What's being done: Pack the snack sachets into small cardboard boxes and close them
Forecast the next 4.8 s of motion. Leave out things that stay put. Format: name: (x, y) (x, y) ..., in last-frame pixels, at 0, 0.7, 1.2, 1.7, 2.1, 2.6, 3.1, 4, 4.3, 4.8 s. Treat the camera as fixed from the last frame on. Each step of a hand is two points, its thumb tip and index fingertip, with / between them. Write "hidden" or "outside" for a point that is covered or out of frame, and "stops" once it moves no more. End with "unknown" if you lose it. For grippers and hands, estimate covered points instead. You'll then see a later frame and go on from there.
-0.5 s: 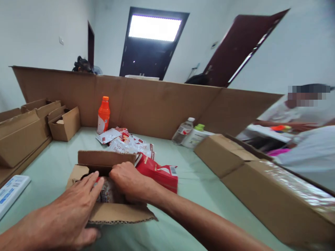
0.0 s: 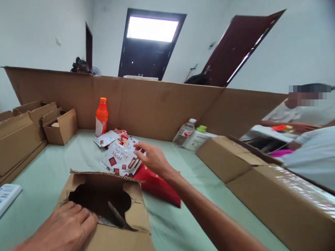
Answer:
small cardboard box: (107, 213) (114, 224) (112, 222) (113, 225) (111, 221) (112, 220) (111, 219) (110, 216) (112, 217) (114, 218)
white Super Meal sachet: (121, 159) (143, 131) (100, 206) (107, 217) (108, 214) (108, 214) hidden hidden hidden hidden
white Super Meal sachet: hidden (119, 164) (119, 164) (119, 164) (122, 160) (185, 133) (100, 194) (111, 203) stops
white Super Meal sachet: hidden hidden hidden hidden hidden hidden (132, 161) (133, 160) (134, 160) (155, 160)
left hand: outside/(101, 223) outside/(97, 232) outside/(94, 234) outside/(94, 240) outside/(95, 240) outside/(95, 222) (83, 244)/(94, 227) (78, 250)/(101, 216) (83, 247)/(103, 215) (88, 249)/(98, 232)
right hand: (136, 153)/(132, 150) (154, 148)/(163, 146) (137, 210)/(120, 218) (124, 209)/(111, 213) (128, 160)/(127, 150) (170, 159)/(185, 163) (125, 206)/(117, 210) (137, 157)/(140, 154) (135, 159)/(138, 158) (163, 158)/(161, 157)

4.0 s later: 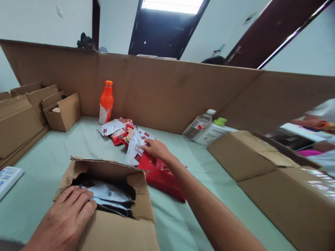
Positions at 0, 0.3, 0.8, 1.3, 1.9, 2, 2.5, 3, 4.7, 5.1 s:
small cardboard box: (107, 206) (109, 208) (113, 206) (115, 208) (114, 204) (113, 210) (109, 194) (106, 192) outside (276, 219)
white Super Meal sachet: (136, 150) (136, 150) (171, 156) (104, 182) (108, 198) (105, 197) (105, 185) hidden hidden hidden
left hand: (73, 236)/(98, 206) (78, 234)/(100, 205) (83, 236)/(94, 220) (84, 239)/(96, 217) (81, 237)/(96, 215) (78, 240)/(98, 217) (69, 204)/(72, 179) (74, 189)/(83, 175) outside (149, 234)/(175, 223)
right hand: (140, 147)/(143, 144) (137, 148)/(140, 148) (180, 152)/(180, 151) (123, 188)/(112, 189) (100, 185)/(96, 189) (102, 187)/(93, 186) (146, 163)/(142, 151) (130, 198)/(120, 184) outside outside/(321, 226)

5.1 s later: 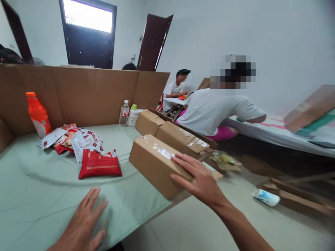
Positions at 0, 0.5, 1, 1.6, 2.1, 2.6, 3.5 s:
small cardboard box: (160, 164) (139, 129) (135, 134) stops
large red snack pouch: (100, 165) (100, 165) (100, 165) (68, 181) (68, 176) (74, 172) (75, 163)
small cardboard box: (5, 136) (5, 136) (5, 136) (5, 136) outside outside (65, 215)
left hand: (94, 227)/(107, 203) (89, 212)/(96, 199) (93, 226)/(100, 205) (13, 213)/(20, 195) outside outside outside
right hand: (171, 172)/(169, 158) (140, 129)/(142, 124) (134, 142)/(135, 137) (82, 182)/(81, 170) (82, 181)/(81, 168) (85, 174)/(85, 165) (90, 170)/(91, 159)

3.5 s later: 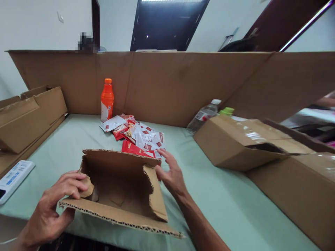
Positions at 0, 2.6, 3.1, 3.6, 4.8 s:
large red snack pouch: (136, 150) (146, 151) (125, 135) (105, 191) (115, 192)
small cardboard box: hidden hidden hidden (72, 200) (102, 179)
left hand: (76, 199)/(80, 201) (75, 201)/(79, 203) (77, 195)/(81, 201) (76, 201)/(91, 184) (83, 206)/(105, 193)
right hand: (154, 163)/(155, 152) (152, 162)/(155, 169) (162, 164)/(152, 173) (130, 189)/(133, 199) unknown

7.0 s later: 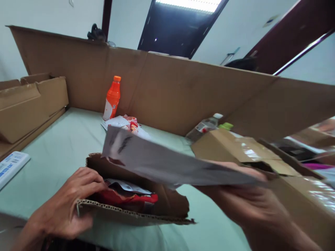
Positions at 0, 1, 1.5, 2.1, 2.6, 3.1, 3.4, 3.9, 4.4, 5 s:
small cardboard box: (133, 195) (131, 192) (127, 187) (128, 188) (126, 189) (139, 196) (208, 214) (239, 219) (288, 236) (294, 205)
white Super Meal sachet: (175, 162) (116, 180) (127, 177) (127, 177) hidden hidden hidden hidden hidden hidden
left hand: (84, 213)/(114, 194) (85, 211)/(111, 196) (91, 202)/(110, 188) (98, 181)/(93, 153) (98, 184)/(106, 175) (109, 188)/(117, 179) (139, 201)/(146, 178) (165, 217)/(187, 200) (210, 190)/(233, 187) (209, 223)/(217, 208)
right hand: (177, 170)/(154, 167) (129, 182)/(114, 180) (170, 193)/(159, 183) (171, 177)/(160, 161) (148, 228)/(134, 187) (166, 238)/(148, 197) outside/(252, 226) (289, 249)/(280, 227) outside (321, 225)/outside

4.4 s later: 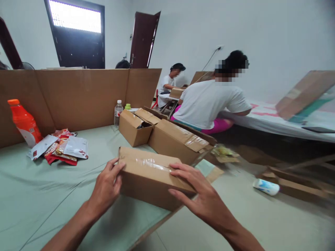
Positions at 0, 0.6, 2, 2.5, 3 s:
small cardboard box: (152, 178) (158, 150) hidden hidden hidden
white and red snack sachet: (74, 148) (74, 148) (71, 155) (69, 157) (72, 155)
left hand: (116, 174)/(126, 163) (139, 194)/(140, 177) (67, 230)/(66, 218) outside outside
right hand: (169, 186)/(168, 174) (167, 155)/(170, 149) (70, 171)/(75, 155) (72, 167)/(71, 160) (71, 167)/(71, 158)

